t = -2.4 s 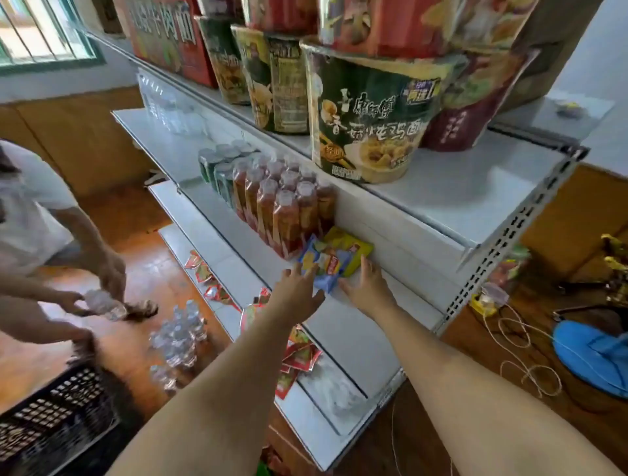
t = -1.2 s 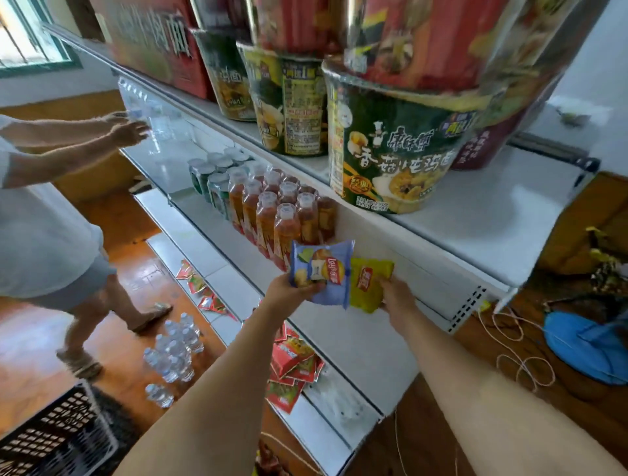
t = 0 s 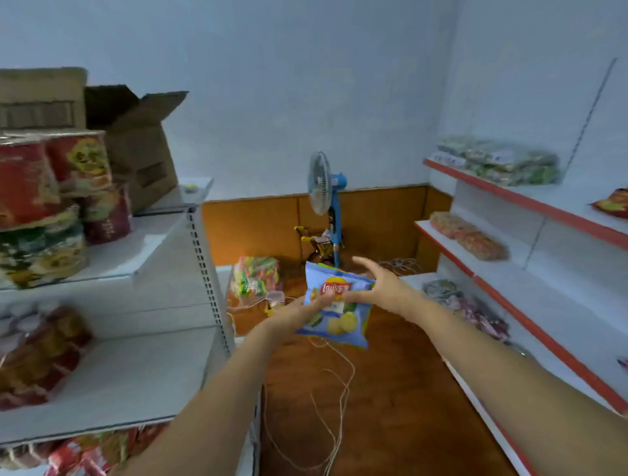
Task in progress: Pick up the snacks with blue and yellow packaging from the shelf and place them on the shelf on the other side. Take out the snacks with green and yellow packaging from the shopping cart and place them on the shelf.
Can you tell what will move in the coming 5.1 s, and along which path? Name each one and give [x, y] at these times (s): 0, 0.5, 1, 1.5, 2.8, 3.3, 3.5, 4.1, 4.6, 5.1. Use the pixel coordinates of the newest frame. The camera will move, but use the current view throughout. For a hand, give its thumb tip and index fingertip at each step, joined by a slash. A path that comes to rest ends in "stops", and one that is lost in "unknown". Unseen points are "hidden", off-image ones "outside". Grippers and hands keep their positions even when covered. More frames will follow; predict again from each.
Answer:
blue and yellow chip bags: [337, 306] [594, 307] outside [627, 360] hidden hidden hidden hidden hidden hidden
left hand: [337, 293]/[340, 297] [597, 299]/[584, 301] outside [625, 354]/[613, 353] unknown
right hand: [338, 295]/[349, 257] [605, 298]/[608, 305] outside outside unknown

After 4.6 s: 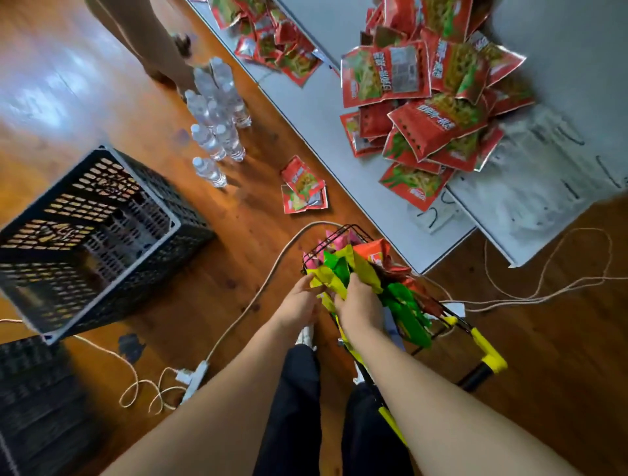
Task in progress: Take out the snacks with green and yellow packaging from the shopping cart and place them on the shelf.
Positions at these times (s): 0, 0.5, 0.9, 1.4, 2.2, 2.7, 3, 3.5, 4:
yellow and green chip bags: [341, 273] [417, 266] hidden hidden hidden hidden outside outside hidden
left hand: [309, 307]/[319, 277] [450, 280]/[338, 234] unknown
right hand: [338, 294]/[350, 284] [441, 290]/[460, 283] unknown

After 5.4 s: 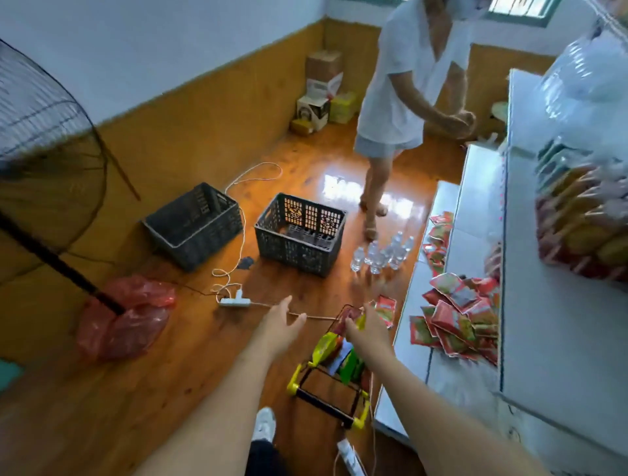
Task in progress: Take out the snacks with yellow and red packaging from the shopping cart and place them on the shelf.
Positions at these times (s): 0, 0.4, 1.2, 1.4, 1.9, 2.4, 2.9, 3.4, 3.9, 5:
yellow and red chip bags: hidden [359, 301] [372, 318] [376, 309] [388, 292] [447, 396] hidden hidden hidden hidden
left hand: [305, 315]/[290, 297] [324, 300]/[322, 287] [361, 327]/[371, 315] [364, 315]/[376, 304] [378, 302]/[387, 274] [441, 417]/[482, 389] unknown
right hand: [344, 318]/[361, 304] [365, 330]/[392, 326] [374, 325]/[376, 329] [383, 314]/[378, 321] [394, 299]/[410, 301] [520, 417]/[510, 415] unknown

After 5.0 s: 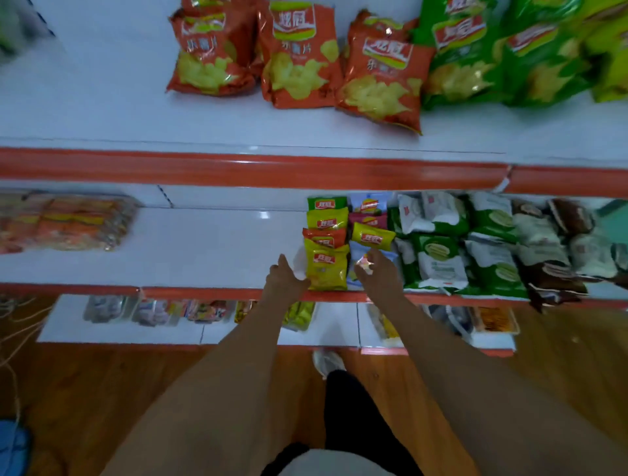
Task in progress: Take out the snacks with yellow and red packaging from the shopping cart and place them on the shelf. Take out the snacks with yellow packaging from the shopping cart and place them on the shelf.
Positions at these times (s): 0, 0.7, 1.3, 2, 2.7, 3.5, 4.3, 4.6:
yellow and red chip bags: outside outside outside outside outside hidden outside [340, 369]
left hand: [312, 279]/[279, 254] outside unknown
right hand: [359, 269]/[363, 268] outside unknown

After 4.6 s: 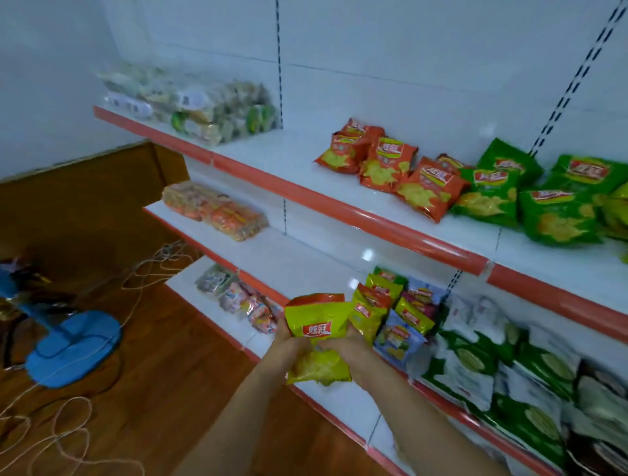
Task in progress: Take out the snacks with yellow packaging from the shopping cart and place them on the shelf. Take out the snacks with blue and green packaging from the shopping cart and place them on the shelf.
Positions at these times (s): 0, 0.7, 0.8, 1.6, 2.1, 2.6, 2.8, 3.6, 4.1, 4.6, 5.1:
yellow and red chip bags: [319, 339] [333, 273] [346, 274] [356, 270] stops
left hand: [319, 349]/[305, 315] [326, 277]/[329, 270] [340, 276]/[342, 268] [397, 331]/[404, 311] unknown
right hand: [315, 349]/[321, 324] [344, 280]/[361, 272] [355, 285]/[369, 275] [424, 339]/[464, 355] unknown

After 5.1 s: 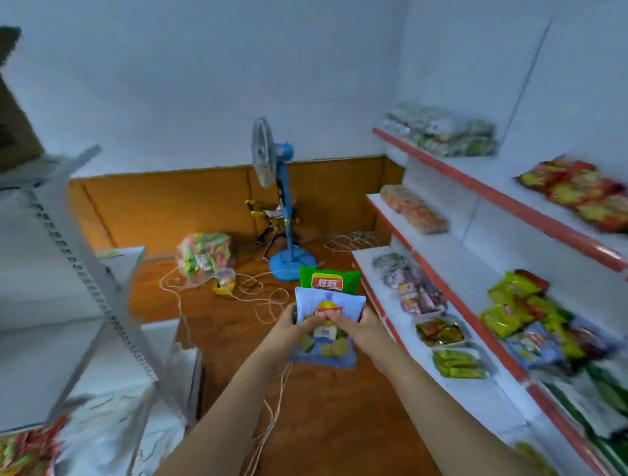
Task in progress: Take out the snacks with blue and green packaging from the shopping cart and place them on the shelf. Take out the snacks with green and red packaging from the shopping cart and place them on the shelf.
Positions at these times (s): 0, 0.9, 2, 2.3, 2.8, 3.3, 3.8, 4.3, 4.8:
blue and green chip bags: [327, 320] [476, 270] [493, 287] [493, 283] [496, 266] hidden hidden hidden hidden
left hand: [325, 317]/[314, 310] [470, 268]/[467, 271] [486, 293]/[481, 290] [485, 294]/[476, 282] [428, 257]/[415, 251] [263, 377]/[241, 375] outside outside outside
right hand: [329, 313]/[332, 304] [475, 276]/[482, 284] [503, 294]/[510, 297] [497, 289]/[507, 291] [442, 257]/[446, 256] [279, 344]/[278, 330] outside outside outside

